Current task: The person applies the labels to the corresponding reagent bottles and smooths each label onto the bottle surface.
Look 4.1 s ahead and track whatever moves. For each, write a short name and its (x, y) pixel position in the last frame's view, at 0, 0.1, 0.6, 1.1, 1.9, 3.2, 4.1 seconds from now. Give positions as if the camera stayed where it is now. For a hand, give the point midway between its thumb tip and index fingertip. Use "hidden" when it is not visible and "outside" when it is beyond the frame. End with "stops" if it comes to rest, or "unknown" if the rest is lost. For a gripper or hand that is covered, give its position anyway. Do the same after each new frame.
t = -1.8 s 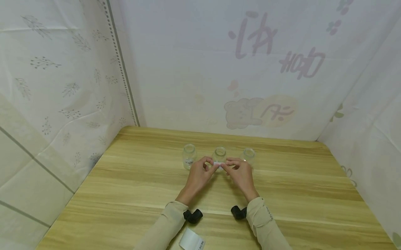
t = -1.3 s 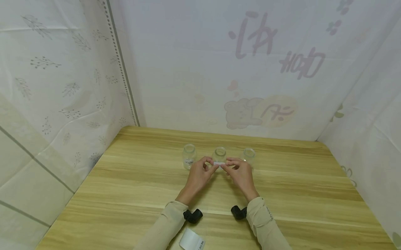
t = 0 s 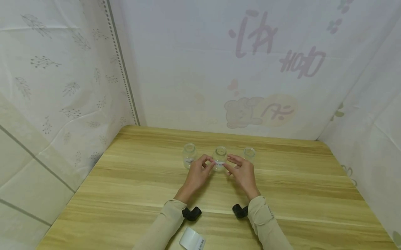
left hand: (210, 164) (209, 164) (211, 164) (210, 165) (209, 164) (208, 166) (205, 196)
right hand: (221, 161) (221, 161) (219, 160) (220, 161) (220, 161) (220, 161) (221, 178)

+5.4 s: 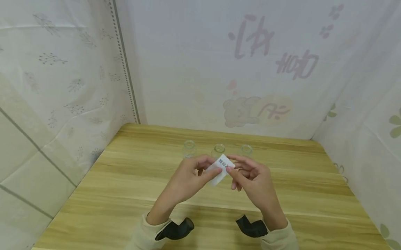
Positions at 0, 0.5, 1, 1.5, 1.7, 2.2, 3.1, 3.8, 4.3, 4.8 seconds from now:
small white printed label: (224, 164) (228, 190) (223, 184) (227, 177) (228, 177) (228, 178) stops
white label backing sheet: (220, 170) (215, 183) (225, 173) (231, 166) (231, 166) (232, 168) (233, 167) (233, 164) stops
left hand: (217, 171) (217, 181) (220, 162) (219, 173) (219, 172) (219, 173) (219, 172) (219, 174) (220, 179) (221, 179)
right hand: (224, 164) (220, 182) (226, 180) (231, 172) (231, 171) (231, 172) (233, 170) stops

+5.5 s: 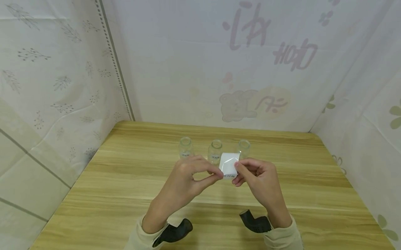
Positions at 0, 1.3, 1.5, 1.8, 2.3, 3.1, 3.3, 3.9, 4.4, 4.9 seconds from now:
small white printed label: (229, 176) (225, 171) (226, 170) (227, 169) (227, 168) (241, 156) (245, 153) (246, 154) (244, 159) (245, 159)
white label backing sheet: (229, 164) (202, 230) stops
left hand: (216, 179) (214, 172) (215, 170) (215, 167) (216, 168) (230, 157) (236, 154) (238, 156) stops
right hand: (229, 166) (215, 184) (227, 171) (229, 171) (230, 171) (243, 160) (247, 155) (245, 157) (243, 161) (243, 160)

